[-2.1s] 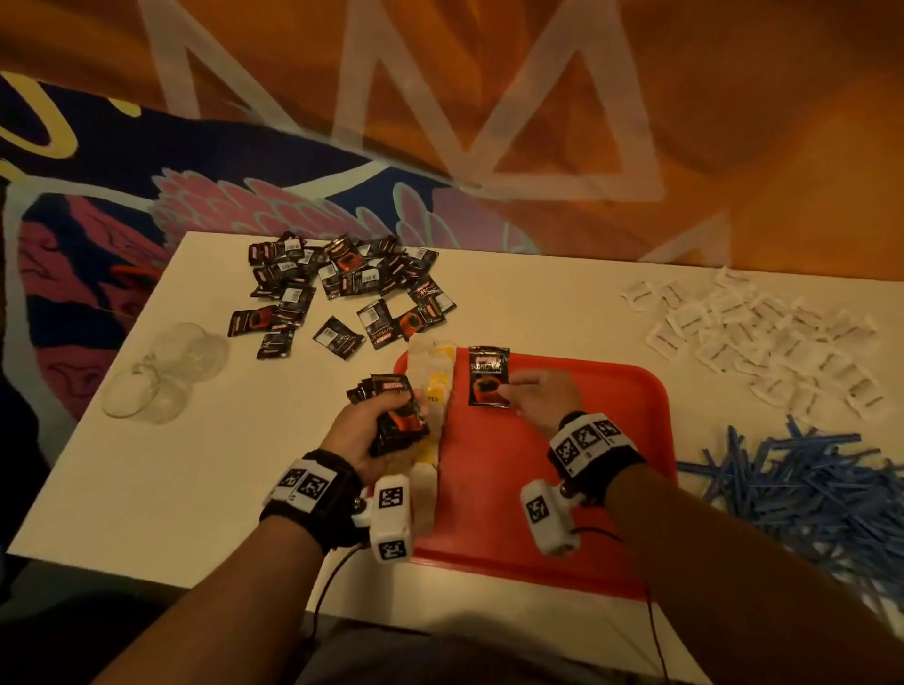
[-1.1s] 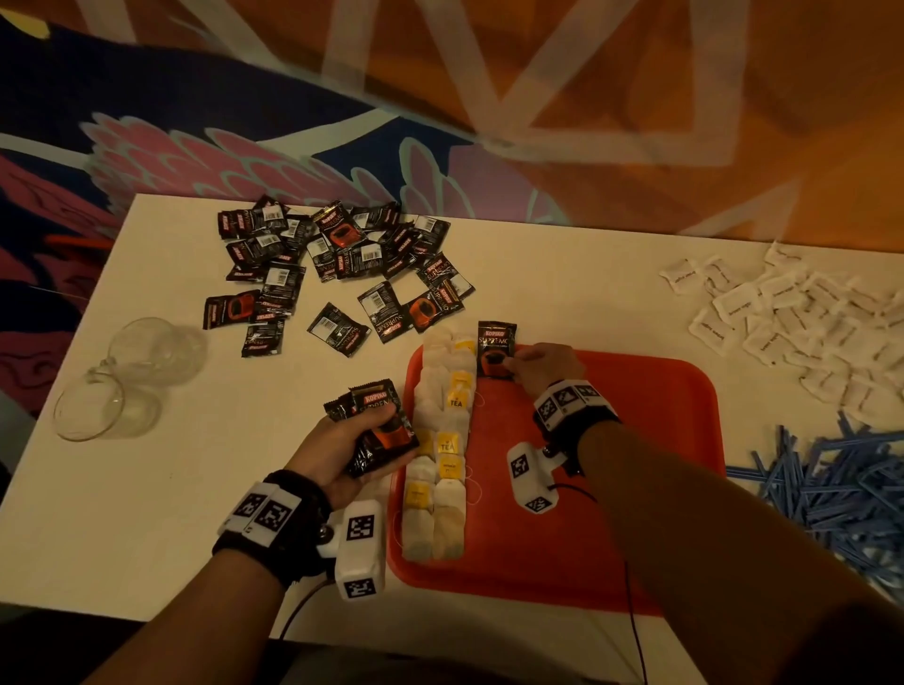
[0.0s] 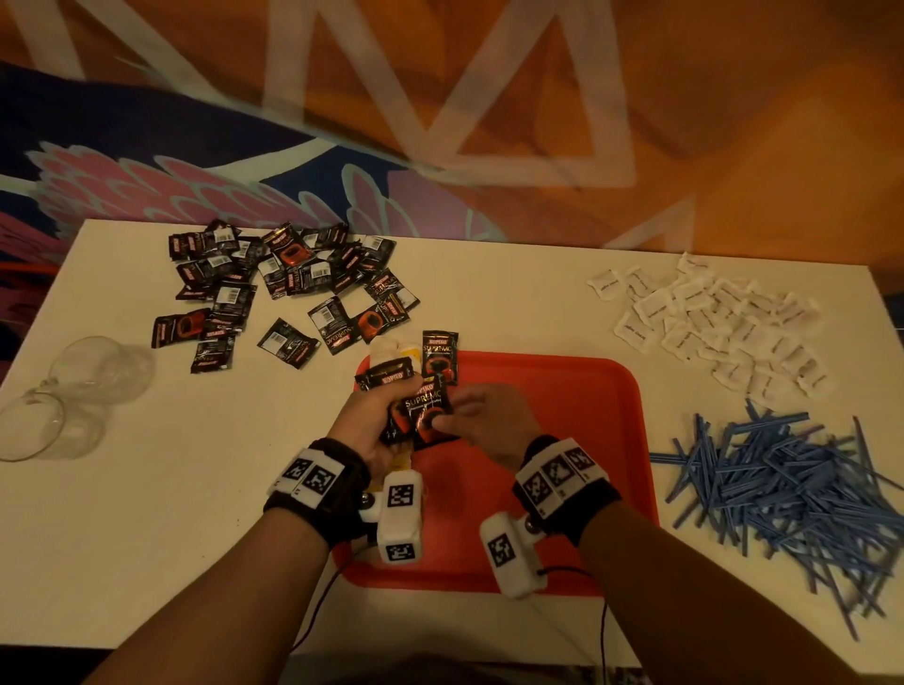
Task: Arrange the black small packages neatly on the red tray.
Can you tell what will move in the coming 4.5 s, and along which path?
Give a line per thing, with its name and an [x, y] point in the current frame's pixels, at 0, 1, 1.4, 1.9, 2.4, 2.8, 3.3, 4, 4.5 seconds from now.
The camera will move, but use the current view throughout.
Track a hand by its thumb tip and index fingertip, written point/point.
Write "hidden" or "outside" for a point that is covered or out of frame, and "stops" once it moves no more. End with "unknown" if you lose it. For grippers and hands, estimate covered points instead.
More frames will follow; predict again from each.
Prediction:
black coffee sachet: [428, 414] [477, 357] [476, 360] [474, 359] stops
black coffee sachet: hidden hidden hidden hidden hidden hidden [403, 412] [441, 376] [437, 373]
stack of black coffee sachets: [391, 397] [342, 424] [342, 426] [341, 428] [344, 425] [376, 410] [370, 392] [327, 419] [312, 428]
left hand: [425, 379]/[425, 378] [365, 393]/[370, 397] [363, 394]/[370, 398] [360, 398]/[369, 402] [357, 415]/[371, 403] [394, 400]/[390, 399] [401, 381]/[402, 384] [346, 395]/[351, 400] [329, 401]/[331, 406]
right hand: [435, 423]/[442, 408] [487, 362]/[496, 358] [485, 369]/[492, 364] [483, 367]/[492, 362] [486, 368]/[495, 362] [440, 390]/[447, 392] [415, 417]/[421, 401] [454, 380]/[460, 375] [452, 373]/[457, 374]

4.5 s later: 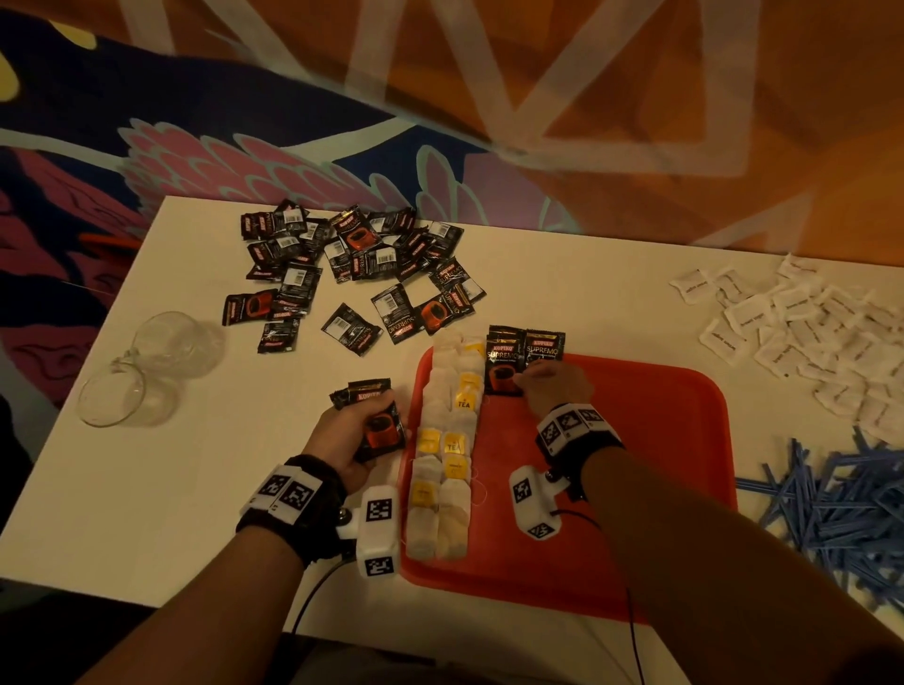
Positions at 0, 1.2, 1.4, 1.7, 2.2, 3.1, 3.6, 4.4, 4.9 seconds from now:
black coffee sachet: hidden [470, 404] [479, 413] [491, 408] [542, 374] stops
black coffee sachet: hidden hidden hidden hidden hidden hidden [476, 386] [480, 412] [501, 391]
stack of black coffee sachets: [374, 419] [445, 394] [446, 386] [447, 383] [473, 370] [471, 355] [447, 359] [445, 394] [408, 394]
left hand: [394, 394]/[393, 398] [476, 388]/[468, 389] [482, 386]/[475, 380] [479, 369]/[471, 376] [476, 380]/[497, 358] [484, 357]/[481, 372] [483, 356]/[478, 360] [489, 384]/[479, 378] [426, 369]/[429, 379]
right hand: [518, 372]/[523, 373] [478, 416]/[485, 408] [493, 423]/[496, 410] [506, 421]/[510, 411] [555, 380]/[560, 378] [555, 379]/[568, 377] [480, 391]/[487, 385] [489, 420]/[490, 411] [510, 406]/[514, 398]

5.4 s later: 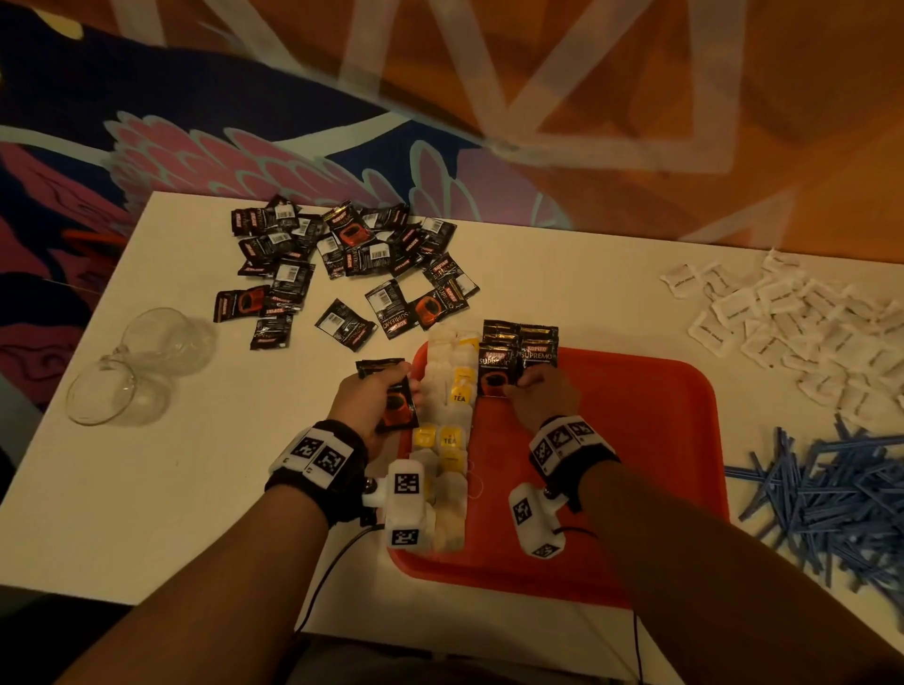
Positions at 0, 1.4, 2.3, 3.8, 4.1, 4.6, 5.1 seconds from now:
black coffee sachet: hidden [501, 400] [538, 379] [541, 372] stops
stack of black coffee sachets: [391, 394] [464, 374] hidden [446, 367] [446, 373] [415, 364] [397, 394]
left hand: [407, 369]/[413, 373] [501, 367]/[496, 359] [490, 389]/[504, 363] [480, 361]/[478, 359] [482, 371]/[477, 365] [440, 353]/[441, 362] [404, 369]/[408, 373]
right hand: [509, 384]/[520, 383] [507, 410]/[511, 400] [545, 386]/[556, 384] [495, 402]/[498, 388] [494, 417]/[495, 402] [496, 414]/[498, 402] [510, 398]/[519, 400]

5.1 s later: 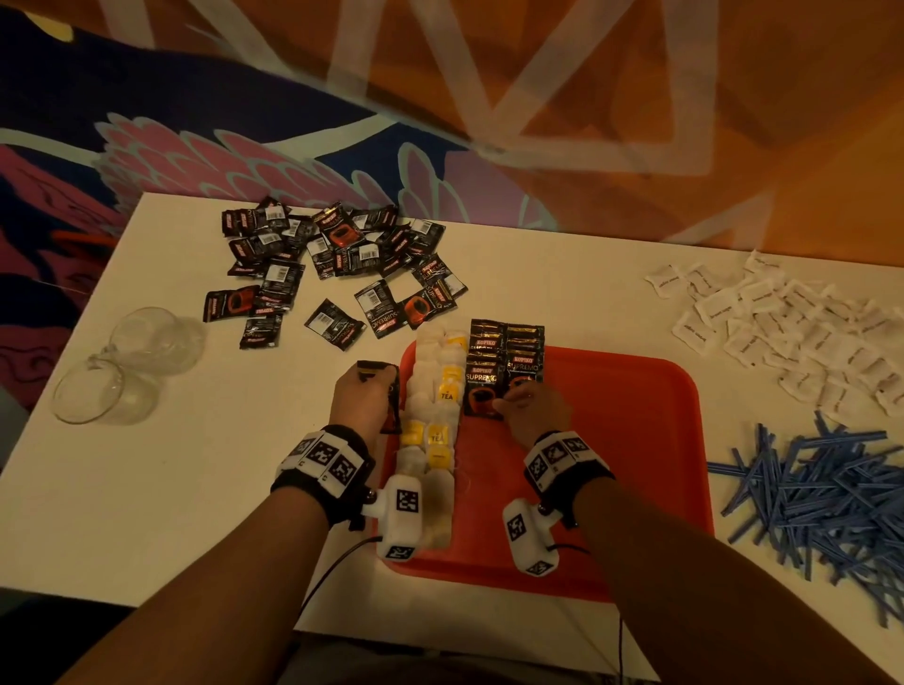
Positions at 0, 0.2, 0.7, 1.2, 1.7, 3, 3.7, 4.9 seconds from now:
black coffee sachet: hidden hidden [421, 397] [483, 405] [525, 394] stops
loose bunch of black coffee sachets: hidden hidden hidden hidden hidden [399, 310] [380, 312] [303, 405]
left hand: [391, 367]/[395, 371] [392, 370]/[395, 371] [428, 367]/[425, 364] [489, 376]/[491, 372] [478, 385]/[486, 374] [436, 357]/[439, 338] [370, 347]/[409, 305] [302, 447]/[273, 399]
right hand: [497, 396]/[506, 398] [496, 396]/[507, 400] [492, 392]/[505, 399] [489, 423]/[496, 416] [531, 411]/[544, 400] [538, 398]/[552, 399] [506, 427]/[514, 426] [350, 432]/[324, 370]

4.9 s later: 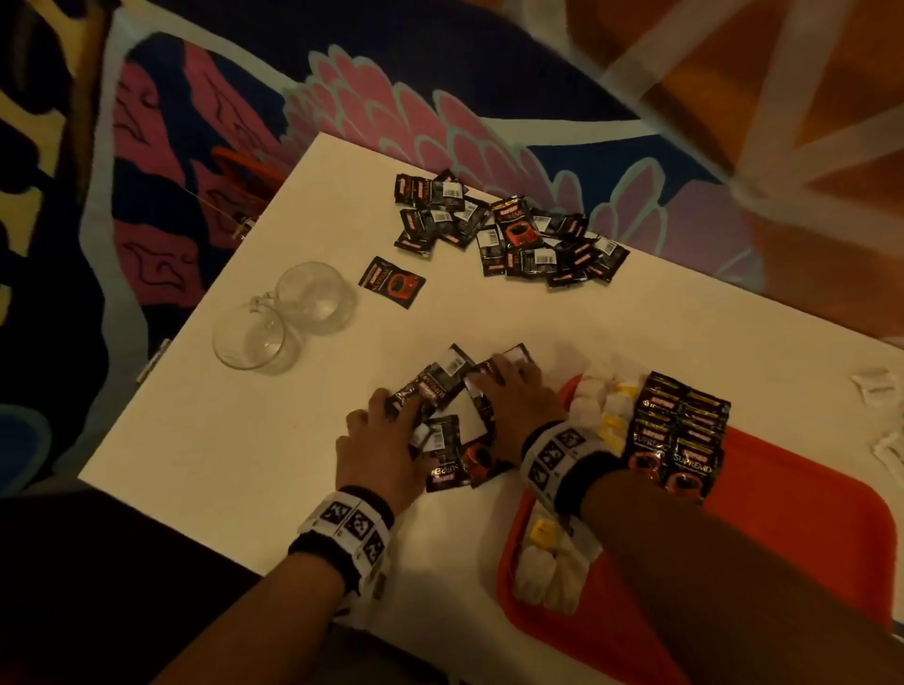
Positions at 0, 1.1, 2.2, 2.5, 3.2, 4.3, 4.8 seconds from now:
loose bunch of black coffee sachets: [455, 414] [442, 410] [457, 440] [461, 461] [481, 501] [699, 655] [724, 673]
left hand: [437, 454]/[416, 393] [438, 414]/[430, 402] [444, 437]/[451, 426] [446, 463]/[451, 454] [425, 452]/[433, 446] [716, 609]/[708, 556] [714, 594]/[728, 579]
right hand: [488, 453]/[471, 376] [455, 449]/[451, 419] [460, 408]/[464, 402] [457, 440]/[457, 422] [488, 460]/[482, 450] [690, 569]/[710, 534] [737, 571]/[751, 577]

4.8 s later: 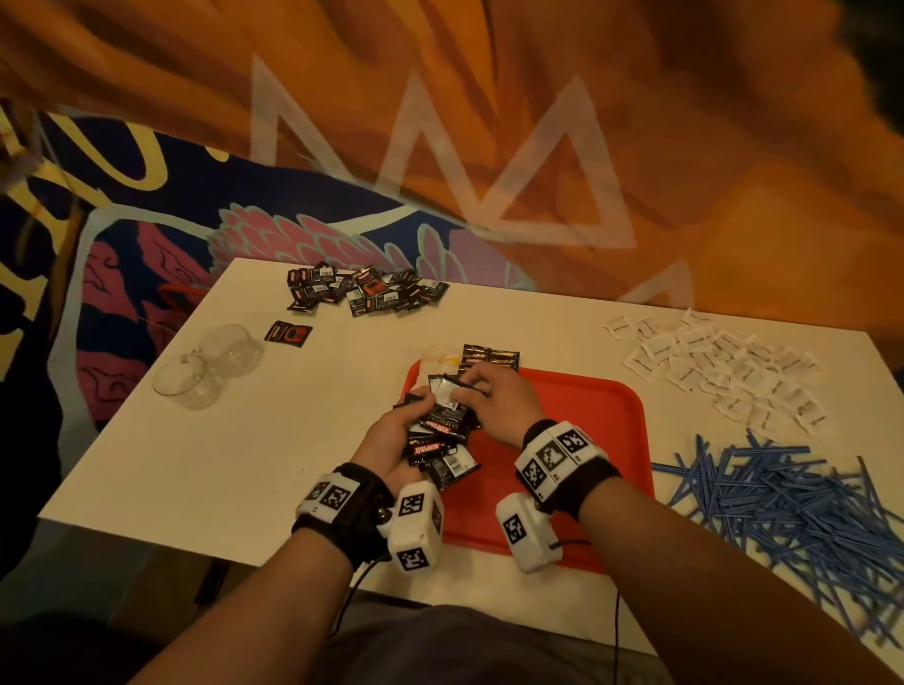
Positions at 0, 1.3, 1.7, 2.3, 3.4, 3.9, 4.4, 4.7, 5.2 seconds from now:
loose bunch of black coffee sachets: [441, 431] [376, 390] [384, 395] [437, 396] [442, 386] [431, 385] [415, 395] [440, 391] [439, 392]
left hand: [438, 400]/[450, 394] [382, 360]/[397, 349] [390, 368]/[410, 375] [439, 382]/[452, 374] [443, 365]/[455, 367] [432, 373]/[440, 362] [420, 356]/[427, 366] [438, 355]/[450, 364] [421, 339]/[453, 359]
right hand: [454, 389]/[459, 389] [401, 405]/[385, 372] [394, 372]/[424, 365] [452, 369]/[462, 349] [440, 374]/[452, 354] [486, 371]/[486, 336] [475, 363]/[480, 343] [430, 341]/[447, 346] [436, 350]/[465, 345]

